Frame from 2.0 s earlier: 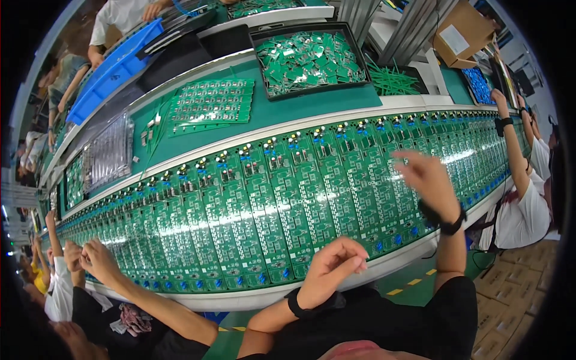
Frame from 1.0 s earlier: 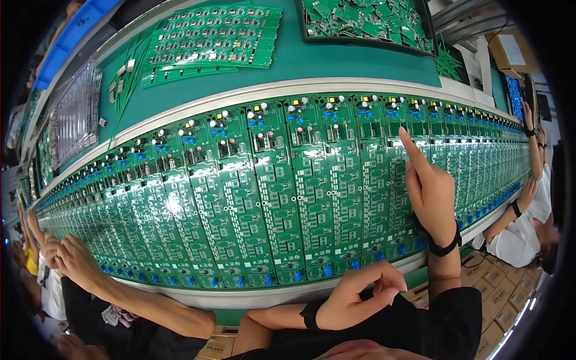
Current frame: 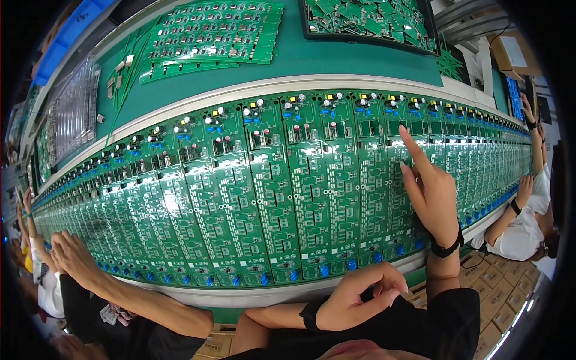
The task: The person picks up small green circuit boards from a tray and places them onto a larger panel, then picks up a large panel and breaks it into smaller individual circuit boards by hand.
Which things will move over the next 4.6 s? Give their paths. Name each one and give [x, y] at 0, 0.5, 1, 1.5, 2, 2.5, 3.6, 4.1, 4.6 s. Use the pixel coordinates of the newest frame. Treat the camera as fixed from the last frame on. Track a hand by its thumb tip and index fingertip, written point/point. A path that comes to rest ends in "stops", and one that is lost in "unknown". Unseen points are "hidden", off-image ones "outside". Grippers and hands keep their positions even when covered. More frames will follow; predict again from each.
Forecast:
small green circuit board: hidden hidden hidden hidden [395, 17] [460, 30] [497, 121] hidden hidden
left hand: [395, 293]/[401, 288] [391, 286]/[398, 282] [389, 265]/[393, 263] [388, 250]/[392, 249] [394, 251]/[400, 251] [389, 245]/[395, 244] [381, 238]/[385, 236] [385, 235]/[389, 234] unknown
right hand: [410, 168]/[407, 129] [404, 169]/[406, 129] [399, 167]/[404, 129] [483, 180]/[485, 167] [396, 28]/[406, 23] [461, 37]/[464, 31] [498, 125]/[496, 123] [498, 119]/[499, 119] [412, 22]/[416, 17]

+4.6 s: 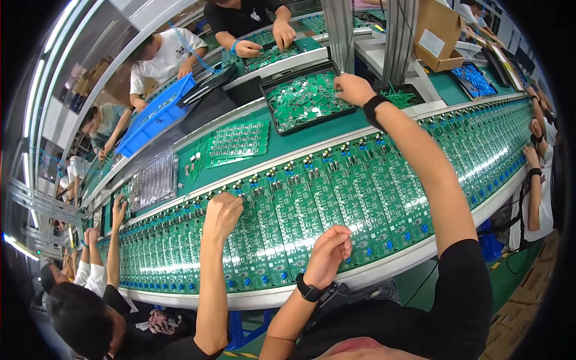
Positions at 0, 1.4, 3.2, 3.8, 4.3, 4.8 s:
small green circuit board: [337, 87] [401, 80] [464, 116] [462, 116] stops
right hand: [339, 94]/[340, 89] [406, 80]/[402, 77] [465, 116]/[466, 115] [465, 118]/[465, 118] [463, 118]/[463, 119] [463, 113]/[464, 114]

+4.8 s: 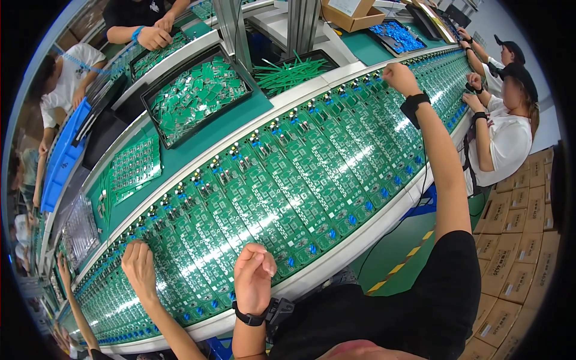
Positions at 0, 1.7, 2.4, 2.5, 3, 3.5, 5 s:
small green circuit board: hidden [240, 72] [241, 63] [261, 63] [419, 84] [400, 71] [392, 72]
right hand: [388, 74]/[389, 75] [248, 71]/[250, 62] [241, 61]/[246, 59] [258, 63]/[261, 61] [418, 82]/[418, 80] [401, 74]/[400, 73] [395, 72]/[395, 73]

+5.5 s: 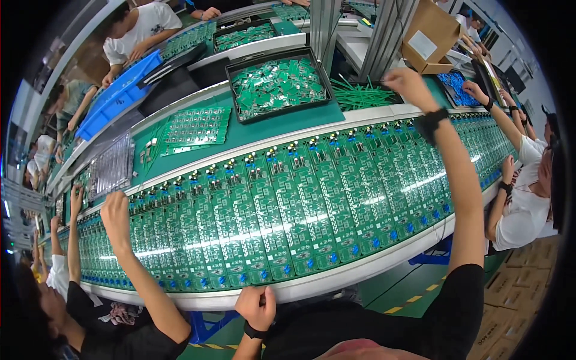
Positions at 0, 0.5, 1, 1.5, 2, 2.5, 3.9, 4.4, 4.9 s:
small green circuit board: hidden [323, 80] [449, 106] [449, 127] [446, 125] [447, 125] hidden hidden hidden
small green circuit board: hidden hidden hidden hidden hidden hidden hidden [286, 87] [455, 114]
right hand: [388, 85]/[389, 82] [323, 81]/[327, 76] [448, 111]/[451, 106] [452, 130]/[453, 126] [448, 128]/[449, 126] [449, 126]/[450, 126] [323, 88]/[327, 84] [286, 93]/[293, 87] [453, 117]/[454, 116]

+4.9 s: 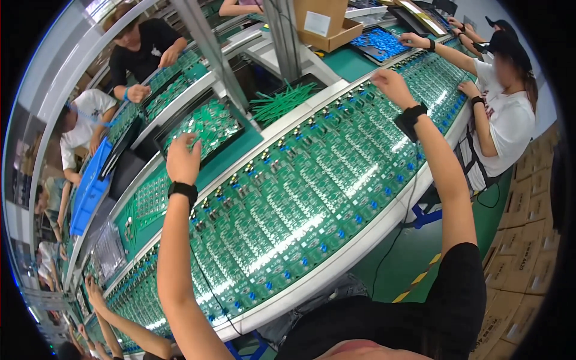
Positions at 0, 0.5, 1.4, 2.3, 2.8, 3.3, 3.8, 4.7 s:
small green circuit board: [372, 79] [384, 84] hidden hidden hidden hidden hidden hidden
small green circuit board: hidden [199, 147] [360, 79] [381, 87] stops
left hand: [199, 146]/[193, 139] [203, 150]/[197, 148] [227, 124]/[227, 120] [216, 146]/[208, 144] [217, 146]/[209, 147] [207, 140]/[201, 140] [201, 146]/[198, 137] [206, 151]/[202, 143]
right hand: [372, 84]/[372, 81] [389, 88]/[387, 86] [359, 81]/[360, 72] [383, 87]/[383, 81] [384, 90]/[382, 85] stops

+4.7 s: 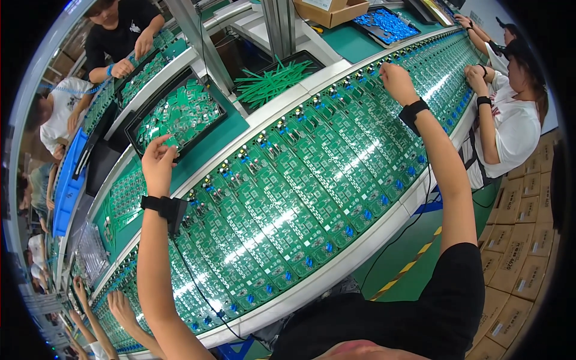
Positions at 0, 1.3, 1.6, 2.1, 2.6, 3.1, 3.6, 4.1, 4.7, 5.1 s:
small green circuit board: [171, 143] [288, 140] [386, 80] [397, 76] [392, 66] [386, 63] [389, 64] hidden hidden hidden
small green circuit board: hidden hidden hidden hidden hidden hidden [177, 134] [172, 125] [229, 111] [368, 62]
left hand: [174, 147]/[170, 137] [289, 148]/[280, 127] [191, 137]/[185, 131] [189, 142]/[185, 137] [183, 137]/[180, 130] [181, 140]/[176, 137] [176, 136]/[172, 133] [173, 123]/[169, 131] [220, 116]/[222, 112] [220, 142]/[222, 138]
right hand: [386, 75]/[383, 73] [290, 145]/[285, 134] [389, 80]/[385, 75] [398, 78]/[395, 74] [396, 68]/[393, 66] [392, 66]/[390, 65] [391, 65]/[391, 64] [354, 55]/[358, 56] [231, 112]/[229, 105] [371, 65]/[367, 61]

